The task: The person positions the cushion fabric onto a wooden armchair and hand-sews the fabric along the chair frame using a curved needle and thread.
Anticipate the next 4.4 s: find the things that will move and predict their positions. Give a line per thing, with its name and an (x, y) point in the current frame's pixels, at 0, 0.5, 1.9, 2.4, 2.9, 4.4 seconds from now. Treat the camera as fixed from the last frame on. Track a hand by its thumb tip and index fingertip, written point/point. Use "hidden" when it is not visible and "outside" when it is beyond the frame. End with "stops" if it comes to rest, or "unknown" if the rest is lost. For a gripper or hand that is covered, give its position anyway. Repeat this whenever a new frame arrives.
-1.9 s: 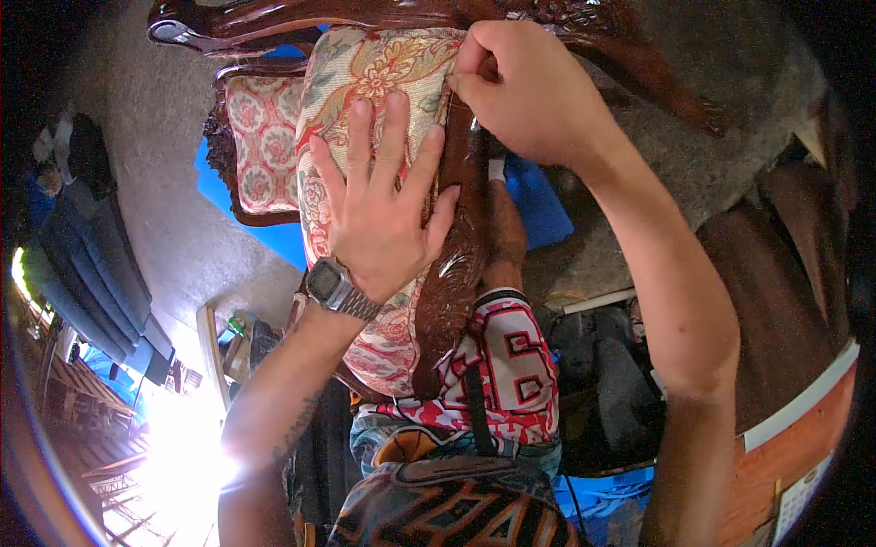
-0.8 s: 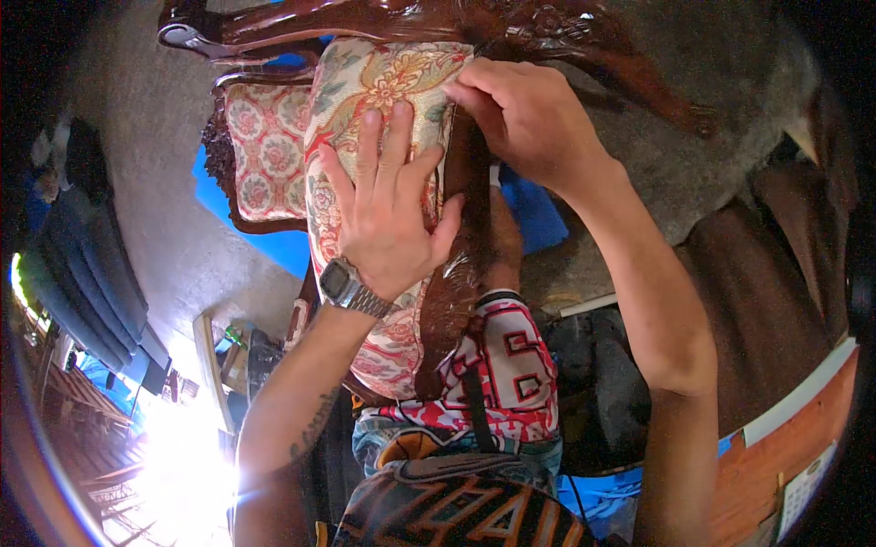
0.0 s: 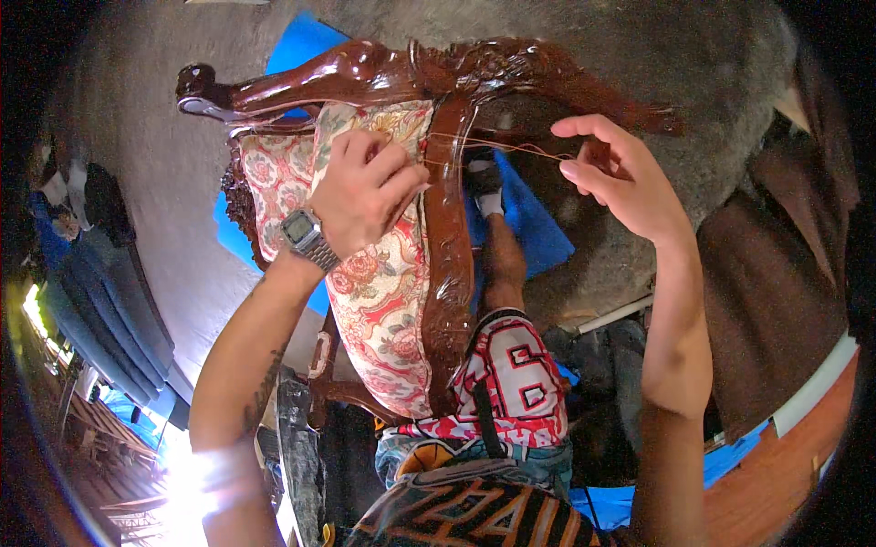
curved needle with orange thread: (563, 157) (607, 188) (656, 300) (433, 146) (423, 148) (415, 166)
left hand: (410, 191)/(420, 172) (453, 244)/(439, 242) (420, 294)/(420, 262) (464, 300)/(447, 247) (450, 307)/(442, 242) (480, 302)/(453, 248)
right hand: (561, 169)/(555, 138) (603, 194)/(598, 175) (661, 315)/(656, 318) (452, 134)/(452, 141) (432, 149)/(447, 147) (415, 163)/(431, 161)

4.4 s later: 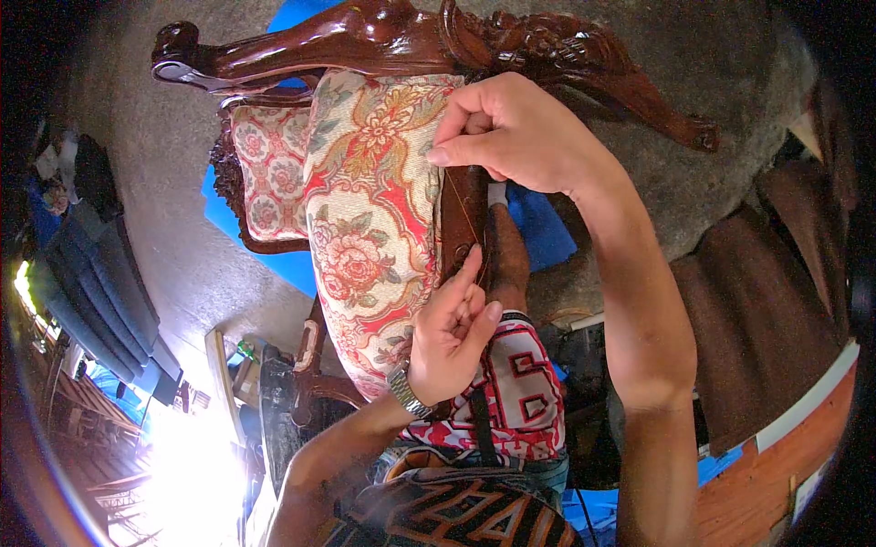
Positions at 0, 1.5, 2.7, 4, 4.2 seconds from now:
curved needle with orange thread: (434, 150) (710, 324) (641, 394) (440, 149) (439, 152)
left hand: (493, 312)/(468, 249) (461, 262)/(434, 218) (436, 212)/(400, 198) (448, 247)/(439, 194) (447, 250)/(438, 192)
right hand: (436, 147)/(453, 147) (702, 334)/(686, 350) (631, 397)/(633, 399) (452, 155)/(467, 147) (456, 156)/(467, 150)

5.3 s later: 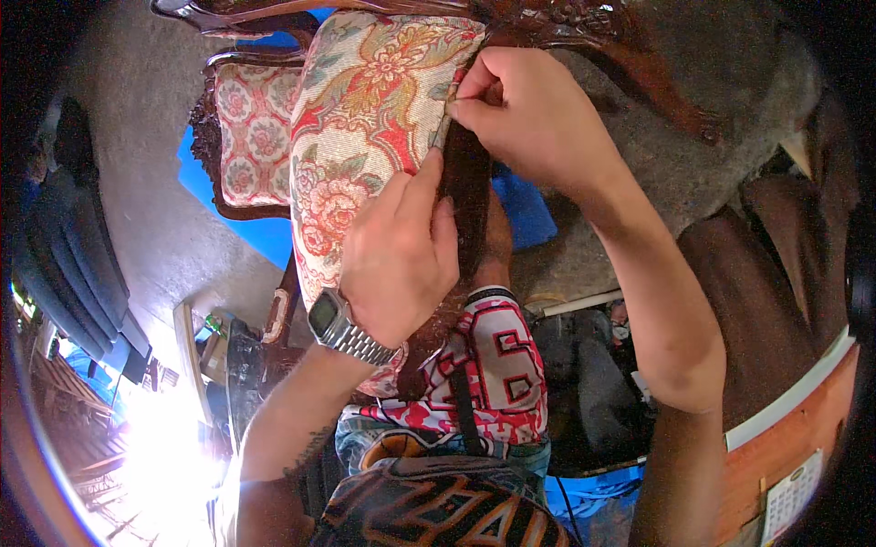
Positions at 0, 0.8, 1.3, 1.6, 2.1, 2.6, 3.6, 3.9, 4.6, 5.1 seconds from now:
curved needle with orange thread: (446, 108) (442, 107) (442, 104) (438, 106) (540, 98) (423, 166) (601, 447) (589, 440) (566, 458) (576, 456)
left hand: (438, 205)/(434, 150) (418, 196)/(417, 154) (422, 190)/(417, 149) (421, 191)/(416, 152) (457, 181)/(456, 56) unknown
right hand: (470, 105)/(469, 106) (446, 112)/(460, 102) (450, 102)/(466, 98) (452, 111)/(460, 105) (543, 132)/(547, 121) (424, 188)/(430, 175) (592, 445)/(597, 449) (580, 444)/(586, 445) (559, 461)/(565, 462) (567, 460)/(574, 460)

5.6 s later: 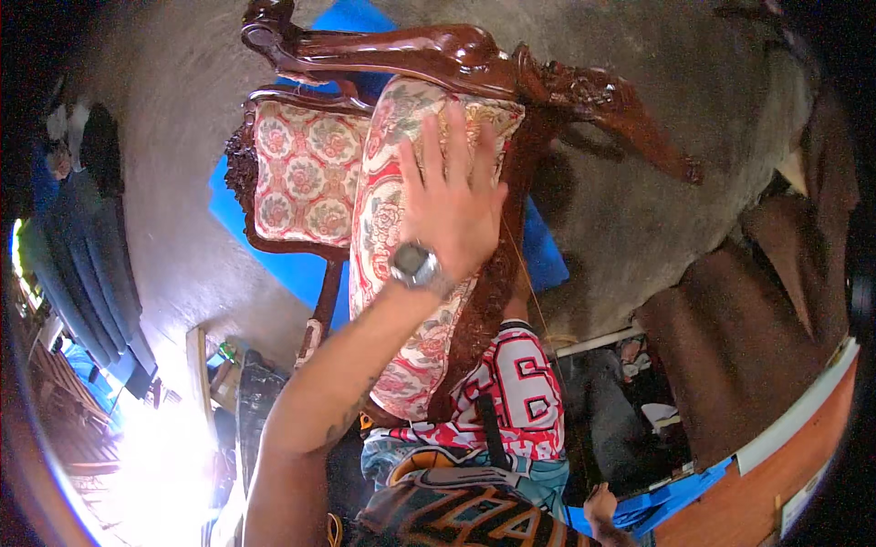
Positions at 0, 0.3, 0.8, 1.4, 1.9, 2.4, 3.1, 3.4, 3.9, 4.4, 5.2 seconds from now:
curved needle with orange thread: (601, 487) (600, 484) (587, 484) (584, 475) (574, 481) (573, 489) (588, 476) (587, 475) (592, 470) (587, 474) (619, 371)
left hand: (499, 190)/(479, 128) (482, 286)/(489, 242) (455, 173)/(492, 162) (463, 180)/(476, 166) (466, 155)/(507, 87) (493, 179)/(486, 100) (469, 218)/(457, 218) (484, 254)/(486, 217) (444, 246)/(468, 227) (464, 245)/(493, 215) (486, 243)/(456, 177)
right hand: (593, 493)/(602, 490) (592, 493)/(601, 488) (582, 485)/(585, 490) (579, 476)/(582, 480) (569, 482)/(571, 486) (569, 488)/(571, 492) (583, 478)/(586, 480) (581, 477)/(585, 479) (587, 470)/(591, 473) (583, 475)/(589, 475) (615, 375)/(616, 377)

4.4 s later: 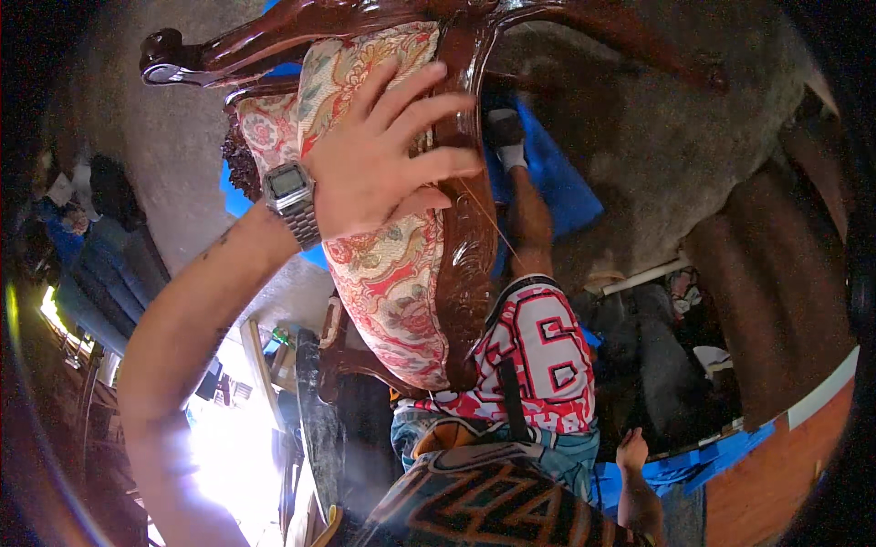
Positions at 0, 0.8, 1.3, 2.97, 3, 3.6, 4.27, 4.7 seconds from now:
curved needle with orange thread: (634, 431) (662, 320) (482, 224) (470, 222) (469, 220) (487, 202) (499, 125) (485, 98)
left hand: (429, 206)/(453, 164) (461, 197)/(398, 130) (383, 167)/(399, 147) (400, 192)/(408, 171) (402, 192)/(411, 171) (447, 190)/(456, 96) (461, 226)/(416, 149) (468, 228)/(417, 149)
right hand: (629, 432)/(635, 432) (657, 325)/(659, 326) (416, 220)/(458, 221) (425, 215)/(460, 221) (423, 215)/(457, 216) (430, 204)/(476, 211) (444, 141)/(488, 151) (432, 126)/(474, 123)

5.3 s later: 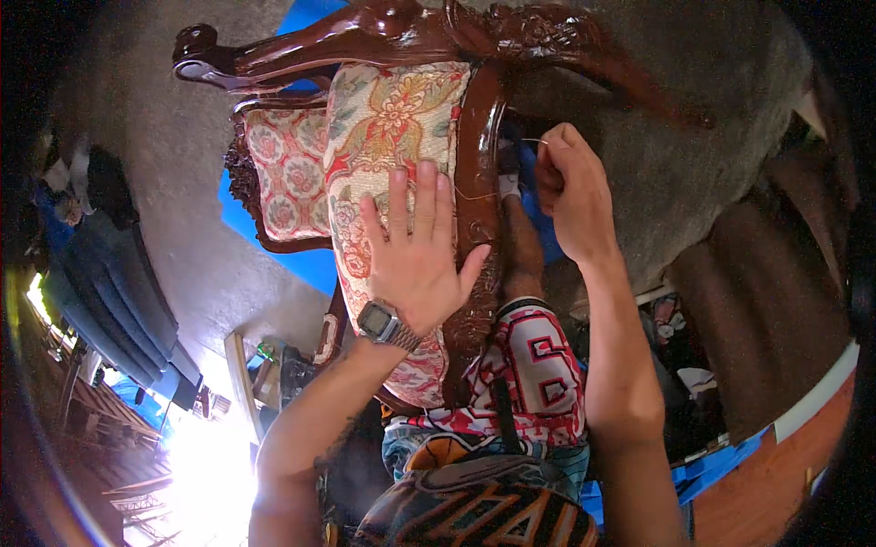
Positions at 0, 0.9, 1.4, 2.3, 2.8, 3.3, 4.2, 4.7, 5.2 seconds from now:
curved needle with orange thread: (535, 141) (727, 316) (746, 426) (481, 147) (452, 141) (448, 143) (445, 153) (454, 147) (468, 189)
right hand: (530, 139)/(544, 154) (723, 322)/(726, 312) (741, 427)/(747, 424) (494, 144)/(505, 133) (464, 147)/(476, 138) (465, 148)/(475, 141) (450, 150)/(467, 144) (460, 159)/(463, 135) (480, 204)/(479, 177)

